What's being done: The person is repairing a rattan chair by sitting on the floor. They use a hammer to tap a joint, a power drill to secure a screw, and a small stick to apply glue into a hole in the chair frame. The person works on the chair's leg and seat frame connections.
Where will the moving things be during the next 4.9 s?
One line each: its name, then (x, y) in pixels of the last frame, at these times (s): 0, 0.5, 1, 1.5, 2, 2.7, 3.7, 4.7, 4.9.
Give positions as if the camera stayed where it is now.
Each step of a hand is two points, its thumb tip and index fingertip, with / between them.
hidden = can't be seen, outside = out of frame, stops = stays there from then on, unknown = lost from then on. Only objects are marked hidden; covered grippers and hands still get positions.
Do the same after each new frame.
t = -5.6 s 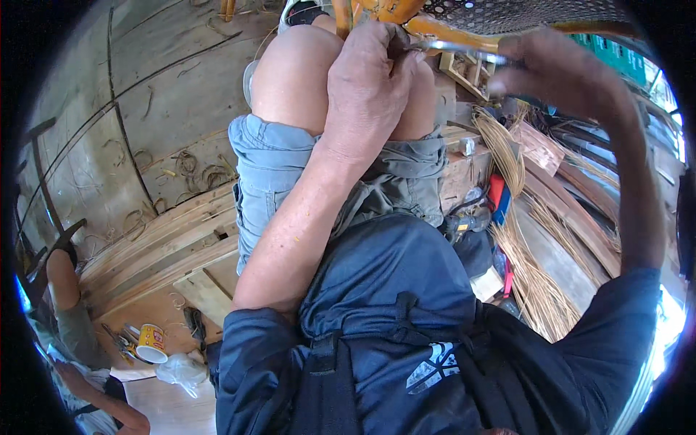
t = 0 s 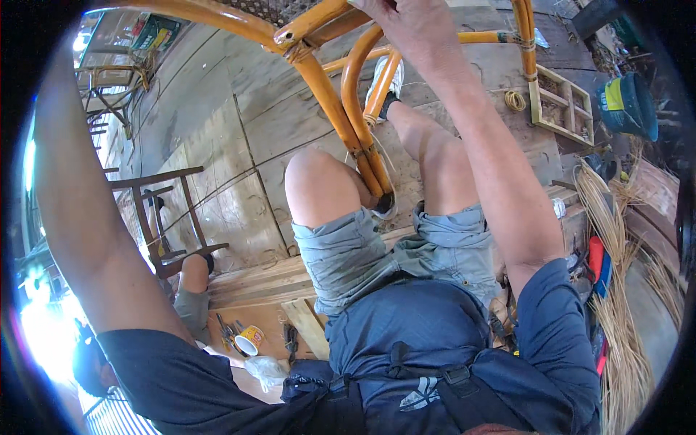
orange rattan chair: (315, 27) (308, 12) (323, 10) (341, 2) (345, 8) (343, 8) (345, 6) (322, 1) outside
right hand: outside (354, 5)/outside (360, 8)/outside (367, 8)/outside (378, 2)/outside (350, 22)/outside (353, 24)/outside (392, 28)/outside (386, 28)/outside

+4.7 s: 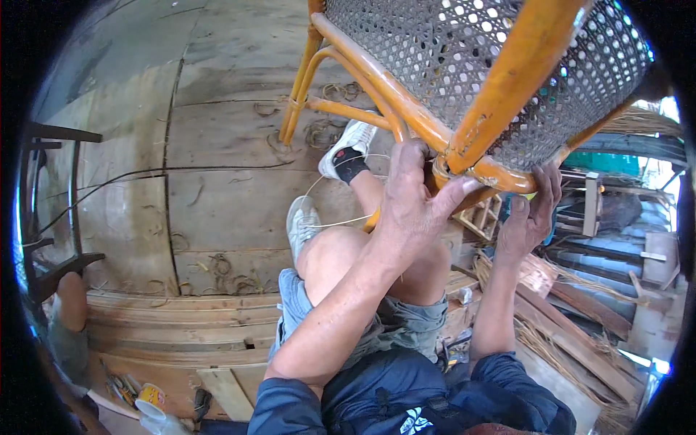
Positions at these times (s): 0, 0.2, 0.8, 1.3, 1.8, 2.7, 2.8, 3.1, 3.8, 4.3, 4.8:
orange rattan chair: (478, 98) (483, 91) (483, 93) (486, 129) (477, 108) (423, 59) (432, 58) (438, 48) (438, 47) (455, 69) (467, 96)
left hand: (464, 184)/(437, 148) (471, 191)/(439, 153) (463, 182)/(438, 144) (439, 159)/(431, 134) (449, 159)/(394, 130) (401, 180)/(343, 150) (411, 182)/(353, 160) (408, 187)/(367, 161) (391, 177)/(351, 166) (398, 185)/(358, 148) (420, 211)/(392, 179)
right hand: (516, 189)/(533, 169) (520, 193)/(537, 170) (519, 193)/(537, 171) (509, 181)/(523, 165) (505, 182)/(534, 180) (406, 250)/(402, 249) (401, 246)/(398, 244) (391, 244)/(389, 244) (446, 270)/(446, 267) (453, 313)/(460, 309) (456, 308)/(457, 307)

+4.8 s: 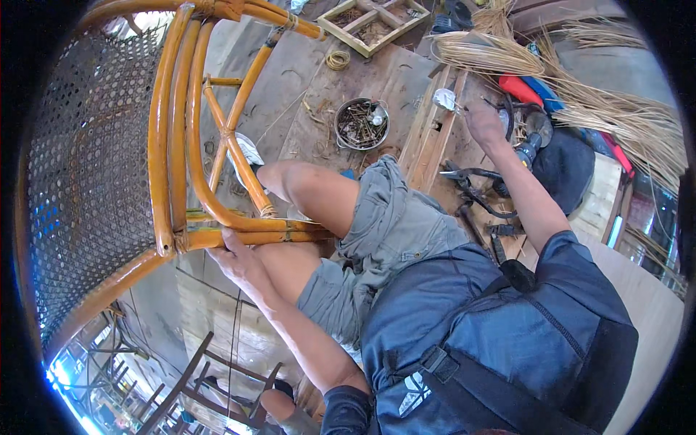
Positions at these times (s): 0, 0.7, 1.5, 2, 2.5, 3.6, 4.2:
orange rattan chair: (152, 152) (148, 206) (146, 244) (140, 240) (149, 215) (162, 202) (170, 196)
thin glue stick: (461, 107) (400, 127) (218, 218) (193, 267) (197, 244) (200, 239) (202, 247)
left hand: (223, 231)/(211, 230) (238, 235)/(224, 233) (250, 280)/(233, 258) (212, 294)/(208, 285) (213, 272)/(204, 275) (211, 268)/(216, 267) (218, 280)/(216, 280)
right hand: (466, 113)/(468, 108) (466, 110)/(465, 109) (272, 239)/(257, 232) (180, 198)/(159, 194) (195, 197)/(178, 189) (198, 195)/(174, 194) (199, 193)/(174, 197)

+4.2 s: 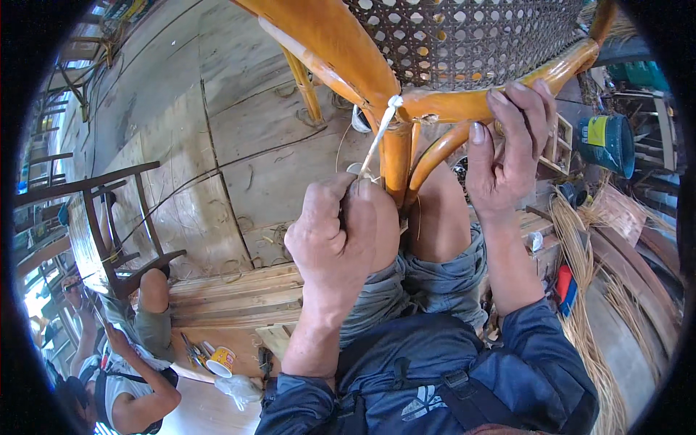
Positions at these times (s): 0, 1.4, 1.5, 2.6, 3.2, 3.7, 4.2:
orange rattan chair: (451, 71) (450, 75) (450, 75) (452, 73) (441, 38) stops
thin glue stick: (380, 135) (383, 126) (382, 127) (391, 133) (532, 220) (537, 254) (531, 247)
left hand: (356, 187)/(353, 184) (362, 172)/(353, 171) (360, 172)/(349, 167) (375, 181)/(365, 173) (516, 255)/(523, 243) (481, 229)/(480, 232) (478, 228)/(475, 232)
right hand: (478, 121)/(486, 98) (481, 121)/(492, 92) (482, 121)/(493, 92) (483, 121)/(492, 94) (511, 265)/(515, 250) (544, 264)/(544, 263) (535, 251)/(535, 249)

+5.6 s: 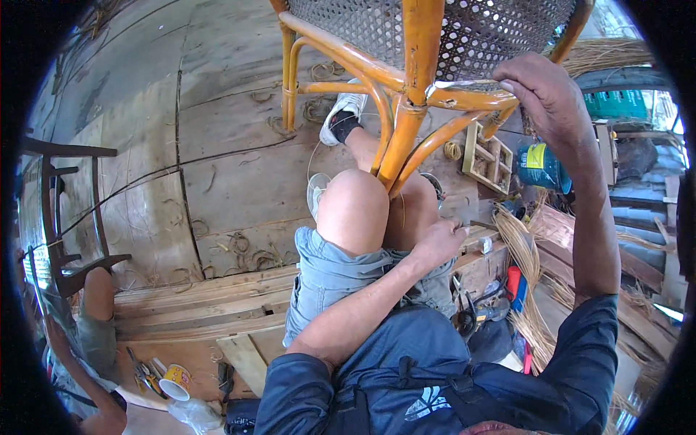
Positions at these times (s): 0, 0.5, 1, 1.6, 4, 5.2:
thin glue stick: (468, 83) (462, 83) (455, 86) (461, 99) hidden hidden
left hand: (465, 230)/(459, 232) (470, 230)/(462, 225) (471, 229)/(465, 226) (472, 229)/(465, 223) (263, 233)/(260, 231) (279, 211)/(278, 214)
right hand: (514, 83)/(504, 72) (512, 80)/(500, 66) (503, 83)/(487, 68) (501, 115)/(499, 93) (581, 125)/(567, 108) (569, 205)/(563, 196)

